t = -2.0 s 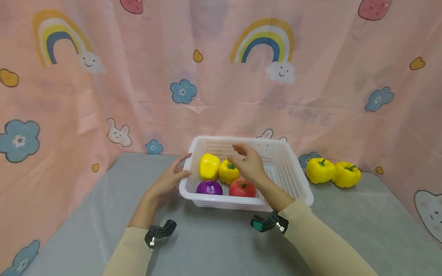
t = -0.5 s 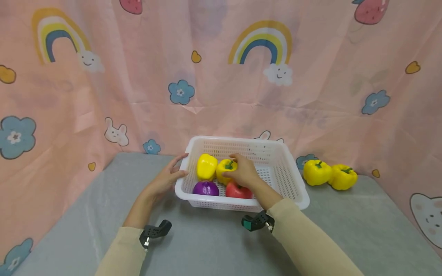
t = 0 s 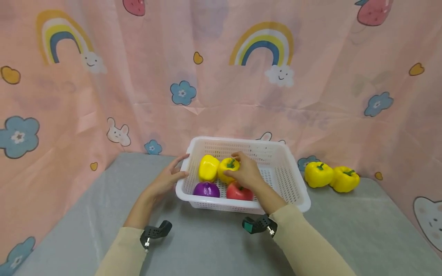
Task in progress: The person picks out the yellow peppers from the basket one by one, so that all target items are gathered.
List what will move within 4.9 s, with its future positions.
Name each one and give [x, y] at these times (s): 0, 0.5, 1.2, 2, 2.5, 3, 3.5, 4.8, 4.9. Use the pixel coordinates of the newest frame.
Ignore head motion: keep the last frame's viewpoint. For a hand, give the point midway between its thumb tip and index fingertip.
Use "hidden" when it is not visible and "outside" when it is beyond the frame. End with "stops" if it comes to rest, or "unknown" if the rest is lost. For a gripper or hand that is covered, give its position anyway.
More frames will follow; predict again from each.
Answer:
yellow bell pepper: [228, 170] [231, 167] [257, 157] [319, 162] [332, 165] [337, 169] [335, 175] [326, 189] [325, 190]
right hand: [234, 163] [237, 161] [266, 153] [330, 157] [344, 158] [348, 162] [343, 170] [334, 183] [333, 183]

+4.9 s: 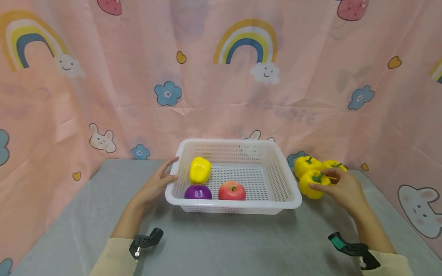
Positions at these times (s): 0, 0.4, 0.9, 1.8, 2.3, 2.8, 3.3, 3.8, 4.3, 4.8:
right hand: [322, 177] [319, 180] [320, 182] [320, 181] [320, 172] [284, 161] [253, 151] [226, 149] [209, 150] [198, 152]

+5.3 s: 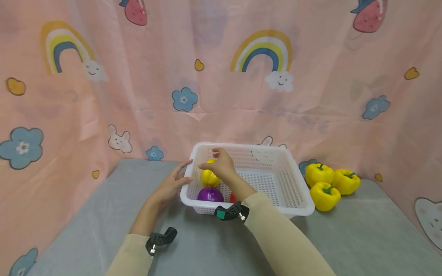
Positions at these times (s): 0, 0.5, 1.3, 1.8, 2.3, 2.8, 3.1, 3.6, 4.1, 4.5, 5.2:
yellow bell pepper: [211, 174] [211, 174] [210, 174] [210, 174] [211, 173] [210, 168] [212, 167] [220, 161] [236, 157] [265, 150] [325, 153]
right hand: [212, 157] [215, 160] [215, 165] [215, 166] [216, 165] [215, 160] [217, 159] [225, 154] [243, 150] [272, 144] [336, 144]

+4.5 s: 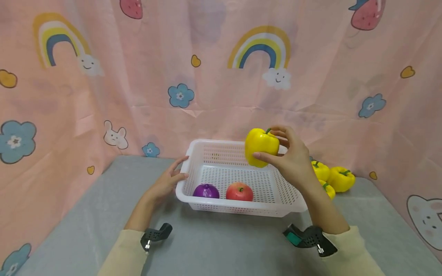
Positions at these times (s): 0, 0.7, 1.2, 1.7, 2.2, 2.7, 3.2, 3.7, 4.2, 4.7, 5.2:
yellow bell pepper: [261, 147] [320, 150] [342, 162] [360, 168] [363, 173] [363, 179] [358, 185] [354, 192] [351, 196] stops
right hand: [268, 141] [331, 142] [354, 153] [373, 161] [377, 167] [373, 173] [367, 179] [361, 186] [356, 190] stops

